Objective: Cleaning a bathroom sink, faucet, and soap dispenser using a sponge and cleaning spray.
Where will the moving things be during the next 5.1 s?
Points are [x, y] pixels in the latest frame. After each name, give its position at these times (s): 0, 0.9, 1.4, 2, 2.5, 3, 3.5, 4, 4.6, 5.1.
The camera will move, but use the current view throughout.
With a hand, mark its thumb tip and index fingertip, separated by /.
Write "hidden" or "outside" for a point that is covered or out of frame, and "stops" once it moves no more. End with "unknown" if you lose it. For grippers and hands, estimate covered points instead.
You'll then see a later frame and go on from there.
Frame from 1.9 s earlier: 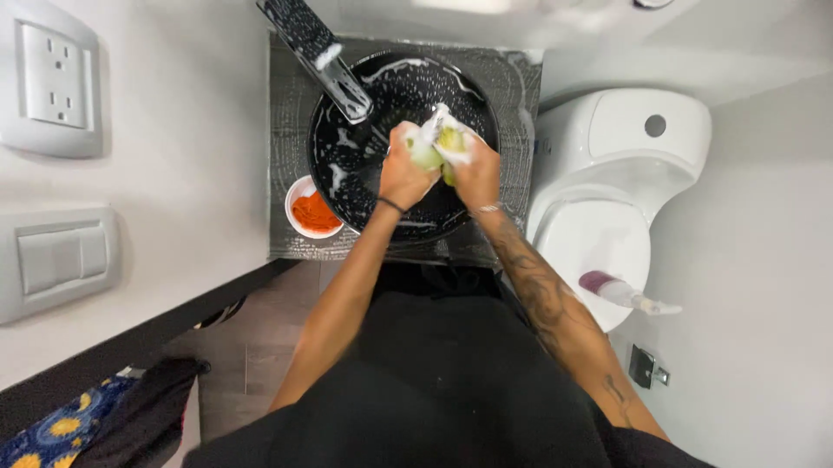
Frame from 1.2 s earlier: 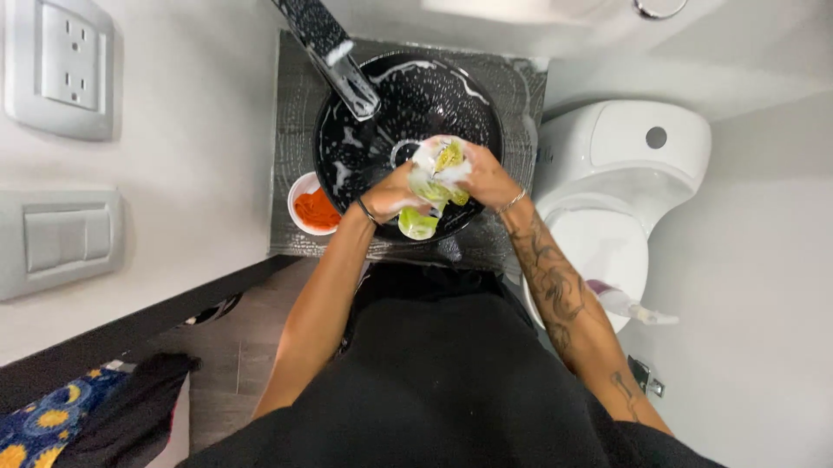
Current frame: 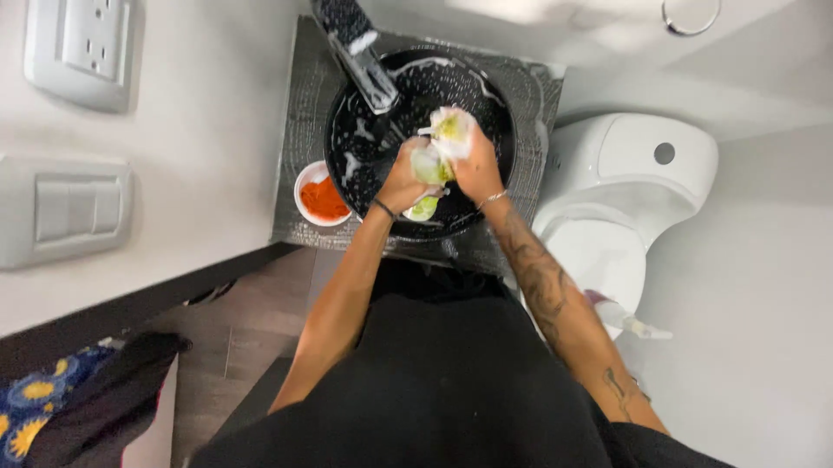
green soap dispenser with chrome pump: [426, 182] [359, 184] [389, 161] [397, 143] [400, 142] [388, 145] [377, 132] [398, 131] [398, 131] [411, 145]
yellow-green sponge: [450, 133] [396, 154] stops
chrome faucet handle: [344, 18] [344, 18] [317, 15] [307, 1] outside outside stops
left hand: [440, 190]/[428, 142] [368, 185]/[348, 157] [399, 160]/[368, 141] [409, 134]/[390, 107] [409, 130]/[392, 108] [375, 126]/[367, 118] [378, 126]/[349, 108] [373, 120]/[372, 106] [372, 110]/[362, 98] [371, 111]/[377, 105]
right hand: [442, 150]/[443, 120] [410, 111]/[408, 93] [329, 54]/[324, 13] [336, 47]/[330, 12] [330, 49]/[326, 3] [393, 114]/[380, 117] [402, 105]/[392, 97] [403, 116]/[397, 127] [415, 116]/[408, 114] [429, 138]/[425, 133]

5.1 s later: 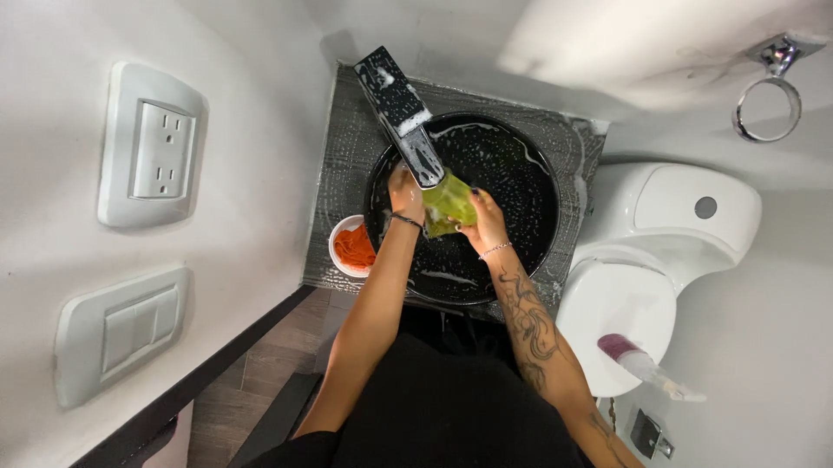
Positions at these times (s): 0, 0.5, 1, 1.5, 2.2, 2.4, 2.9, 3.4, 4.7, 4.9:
green soap dispenser with chrome pump: [449, 198] [457, 198] [477, 187] [469, 199] [479, 188] [449, 182] [420, 165] [422, 166] [443, 175] [449, 176]
left hand: [412, 160]/[417, 154] [428, 164]/[430, 155] [443, 175]/[446, 155] [434, 167]/[442, 145] [440, 160]/[440, 148] [431, 150]/[430, 142] [421, 155]/[404, 137] [426, 154]/[412, 134] [412, 164]/[413, 155] [423, 167]/[426, 150]
right hand: [469, 194]/[464, 187] [470, 202]/[471, 185] [497, 193]/[504, 181] [484, 198]/[491, 184] [486, 204]/[501, 183] [468, 185]/[469, 178] [437, 150]/[434, 140] [446, 153]/[427, 163] [463, 176]/[460, 150] [461, 196]/[456, 161]

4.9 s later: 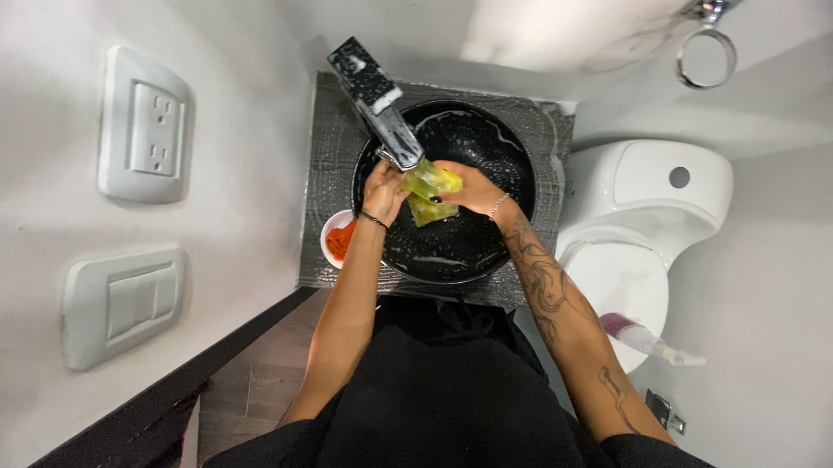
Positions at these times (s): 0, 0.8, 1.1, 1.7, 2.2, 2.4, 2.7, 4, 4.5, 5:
green soap dispenser with chrome pump: [428, 179] [405, 202] [390, 198] [436, 198] [425, 177] [418, 172] [437, 172] [573, 129] [546, 116] [520, 112]
yellow-green sponge: [431, 209] [426, 196] [415, 196] [476, 188] [444, 190] [440, 199] [438, 205] [425, 218] stops
orange cloth: [340, 241] [340, 241] [340, 241] [340, 241] [340, 241] [340, 241] [344, 217] [464, 149] [447, 151] [416, 157]
left hand: [403, 174]/[405, 157] [404, 186]/[398, 170] [390, 189]/[383, 178] [419, 175]/[413, 169] [401, 197]/[394, 184] [344, 228]/[343, 215] [347, 205]/[335, 202] [428, 125]/[431, 114] [404, 156]/[405, 147] [408, 141]/[406, 135]
right hand: [441, 197]/[434, 164] [439, 201]/[428, 164] [434, 205]/[418, 174] [464, 198]/[469, 161] [433, 201]/[436, 158] [429, 213]/[434, 166] [430, 230]/[430, 179] [547, 146]/[581, 111] [528, 133]/[552, 102] [443, 180]/[450, 147]

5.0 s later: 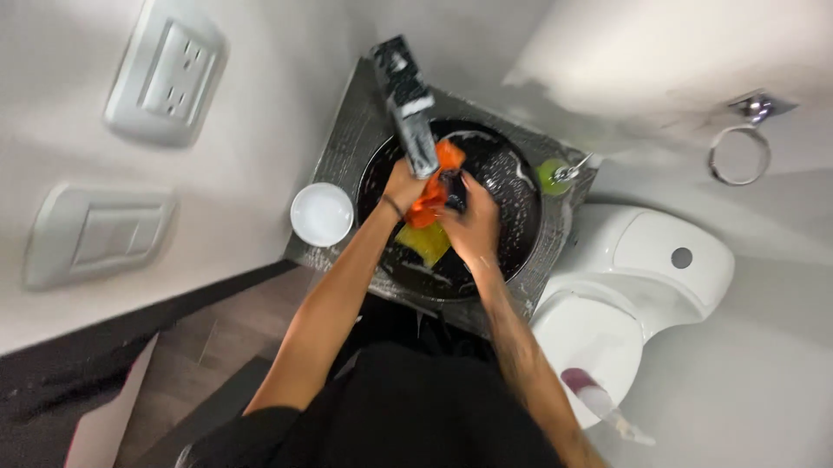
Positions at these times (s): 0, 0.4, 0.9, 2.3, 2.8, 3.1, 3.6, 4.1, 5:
yellow-green sponge: [423, 241] [423, 241] [420, 249] [326, 202] [303, 190] stops
orange cloth: [433, 189] [420, 196] [409, 207] [459, 180] [446, 171] [396, 180] [412, 180] [407, 164] [412, 161]
left hand: [432, 164]/[432, 157] [396, 187]/[394, 153] [418, 199]/[410, 171] [451, 218]/[449, 210] [439, 195]/[434, 186] [411, 150]/[407, 137] [413, 168]/[411, 137] [424, 170]/[410, 162] [423, 169]/[412, 145]
right hand: [454, 212]/[470, 182] [433, 187]/[437, 163] [430, 268]/[433, 227] [336, 208]/[327, 167] [416, 194]/[403, 174] [416, 174]/[414, 147] [427, 151]/[424, 143] [434, 136]/[412, 139] [448, 143]/[443, 135]

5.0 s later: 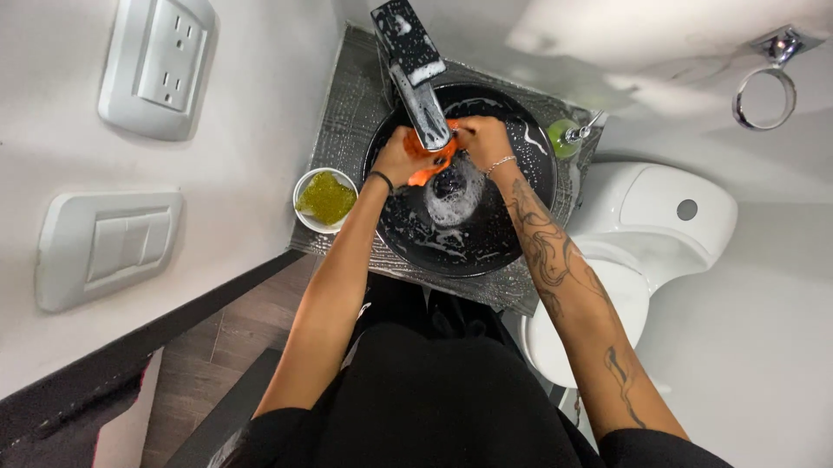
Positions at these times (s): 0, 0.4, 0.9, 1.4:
orange cloth: [429, 157] [425, 166] [442, 178] [443, 165]
left hand: [433, 161]/[419, 136] [422, 156]/[432, 133] [421, 134]/[428, 125] [431, 156]/[429, 140]
right hand: [460, 132]/[454, 123] [439, 159]/[440, 130] [446, 160]/[448, 138] [446, 134]/[441, 127]

